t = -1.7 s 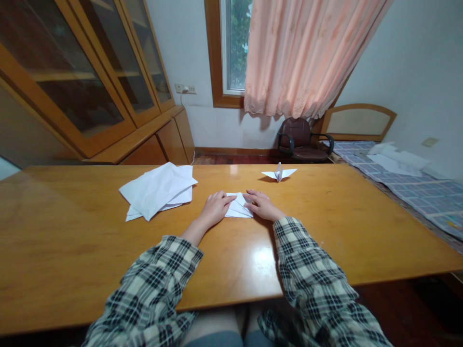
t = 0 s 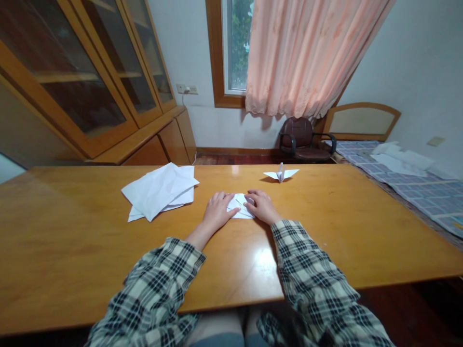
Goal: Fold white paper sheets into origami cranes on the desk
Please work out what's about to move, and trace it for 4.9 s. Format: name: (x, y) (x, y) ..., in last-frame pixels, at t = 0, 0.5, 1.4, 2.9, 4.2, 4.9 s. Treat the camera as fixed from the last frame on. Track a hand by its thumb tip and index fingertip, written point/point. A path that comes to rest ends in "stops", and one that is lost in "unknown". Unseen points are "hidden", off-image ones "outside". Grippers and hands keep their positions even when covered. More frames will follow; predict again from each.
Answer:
left hand: (239, 209)/(235, 195) (237, 211)/(240, 198) (233, 211)/(234, 208) (230, 221)/(235, 216) (232, 212)/(231, 213) (228, 200)/(227, 202)
right hand: (246, 204)/(244, 197) (247, 202)/(248, 199) (245, 206)/(247, 204) stops

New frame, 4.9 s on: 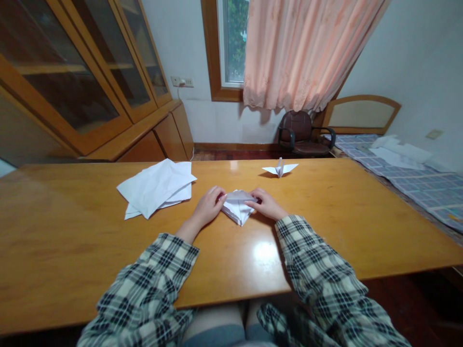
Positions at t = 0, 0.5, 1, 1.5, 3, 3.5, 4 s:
right hand: (245, 201)/(246, 201) (250, 198)/(250, 201) (249, 195)/(249, 199) stops

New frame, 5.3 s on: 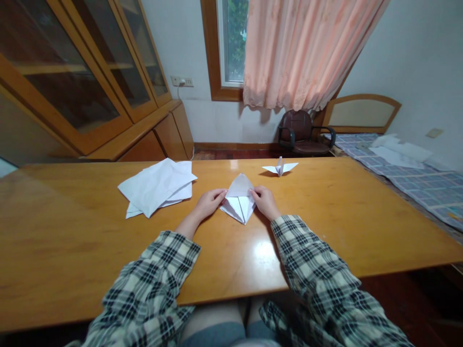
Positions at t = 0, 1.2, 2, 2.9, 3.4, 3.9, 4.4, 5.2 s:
partly folded white origami paper: (239, 200) (241, 205) (237, 205) (235, 209) (240, 203) stops
left hand: (226, 193)/(229, 195) (236, 201)/(229, 206) (233, 198)/(226, 202) (231, 190)/(231, 195) (234, 197)/(229, 201) stops
right hand: (250, 190)/(250, 198) (247, 192)/(247, 197) (245, 193)/(245, 198) (243, 196)/(244, 202) (247, 191)/(247, 197) (253, 190)/(247, 191) (250, 195)/(247, 196) (246, 196)/(247, 200)

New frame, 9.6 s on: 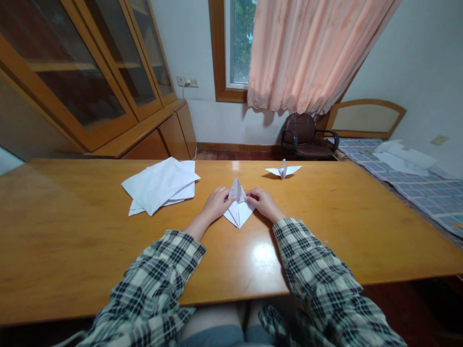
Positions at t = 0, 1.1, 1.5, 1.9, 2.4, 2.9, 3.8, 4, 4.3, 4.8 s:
left hand: (235, 197)/(233, 198) (238, 203)/(233, 200) (238, 202)/(233, 200) (232, 199)/(233, 202) (231, 199)/(234, 186) (231, 199)/(235, 194) (238, 208)/(237, 193) (240, 213)/(237, 193) (240, 220)/(237, 193) (241, 223)/(238, 193)
right hand: (246, 198)/(244, 197) (242, 196)/(243, 198) (243, 198)/(243, 199) (248, 199)/(247, 199) (249, 196)/(250, 199) (248, 198)/(246, 196) (244, 203)/(245, 196) (244, 206)/(244, 196) (242, 212)/(244, 196) (242, 212)/(246, 194)

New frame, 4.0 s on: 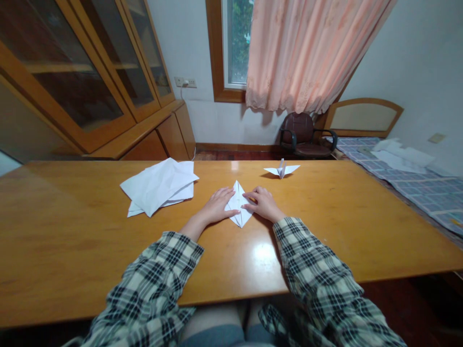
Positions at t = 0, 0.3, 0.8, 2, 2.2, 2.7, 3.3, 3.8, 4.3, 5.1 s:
partly folded white origami paper: (239, 204) (239, 205) (239, 204) (239, 205) (238, 206) (238, 205) (235, 193) (235, 195) (238, 194) (240, 202)
left hand: (239, 213)/(236, 193) (240, 220)/(236, 193) (240, 223)/(237, 193) (242, 204)/(239, 199) (241, 201)/(237, 197) (233, 198)/(232, 200) (232, 190)/(232, 190) (232, 187)/(237, 188) (221, 182)/(235, 188) (234, 197)/(234, 190)
right hand: (243, 206)/(244, 196) (242, 211)/(243, 196) (241, 212)/(245, 194) (242, 199)/(239, 196) (243, 202)/(235, 197) (249, 194)/(247, 192) (248, 190)/(244, 190) (244, 194)/(244, 196) (247, 193)/(249, 197) (248, 191)/(252, 201)

